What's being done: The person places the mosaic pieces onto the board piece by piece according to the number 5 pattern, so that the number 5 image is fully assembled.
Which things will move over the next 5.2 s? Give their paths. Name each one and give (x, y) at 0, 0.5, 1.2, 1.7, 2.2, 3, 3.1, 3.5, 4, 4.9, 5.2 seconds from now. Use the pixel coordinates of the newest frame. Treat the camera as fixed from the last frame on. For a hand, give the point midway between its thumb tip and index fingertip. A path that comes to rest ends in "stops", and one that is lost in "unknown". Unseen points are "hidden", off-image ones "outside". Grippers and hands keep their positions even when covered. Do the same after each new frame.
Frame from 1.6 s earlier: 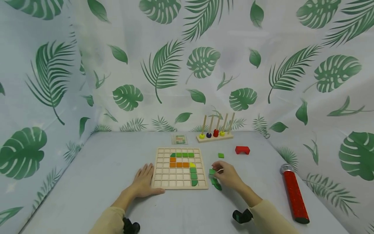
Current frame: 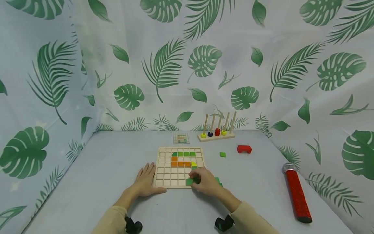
green square tile: (217, 179) (217, 179) (217, 179) (216, 176) (214, 175) (198, 174) (195, 175) (183, 179) (182, 182) stops
right hand: (196, 180) (209, 170) (216, 177) (216, 174) (221, 172) (206, 172) (203, 173) (191, 177) (189, 179) (203, 173) (211, 174)

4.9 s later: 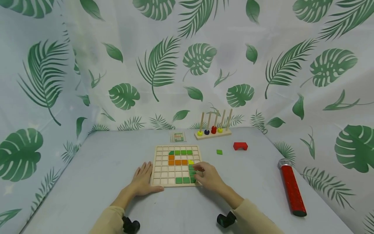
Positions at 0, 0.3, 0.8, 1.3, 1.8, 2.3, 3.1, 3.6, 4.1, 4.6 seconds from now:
green quarter-circle tile: hidden hidden (219, 179) (217, 181) (216, 180) (216, 179) (205, 174) (207, 175) (209, 171) (186, 173)
right hand: (200, 171) (208, 171) (218, 177) (224, 180) (220, 179) (220, 177) (209, 173) (211, 175) (211, 170) (189, 170)

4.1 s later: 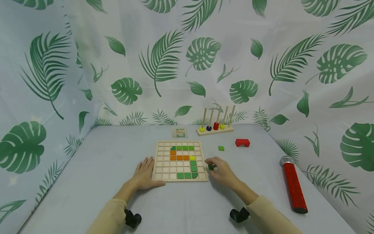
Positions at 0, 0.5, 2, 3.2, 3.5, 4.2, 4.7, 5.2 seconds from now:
green quarter-circle tile: (211, 167) (188, 168) (173, 175) stops
light green square tile: (221, 148) (221, 148) (221, 148) (221, 148) (222, 148) (223, 149) (219, 148) (197, 151)
right hand: (212, 166) (191, 166) (177, 172) (213, 147) (225, 146) (226, 147) (221, 146) (201, 147)

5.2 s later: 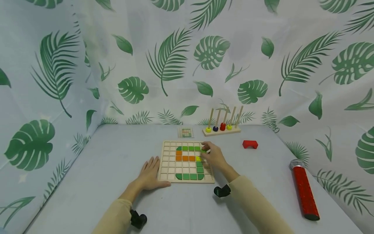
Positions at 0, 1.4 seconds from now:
light green square tile: (203, 152) (179, 169)
right hand: (207, 148) (182, 165)

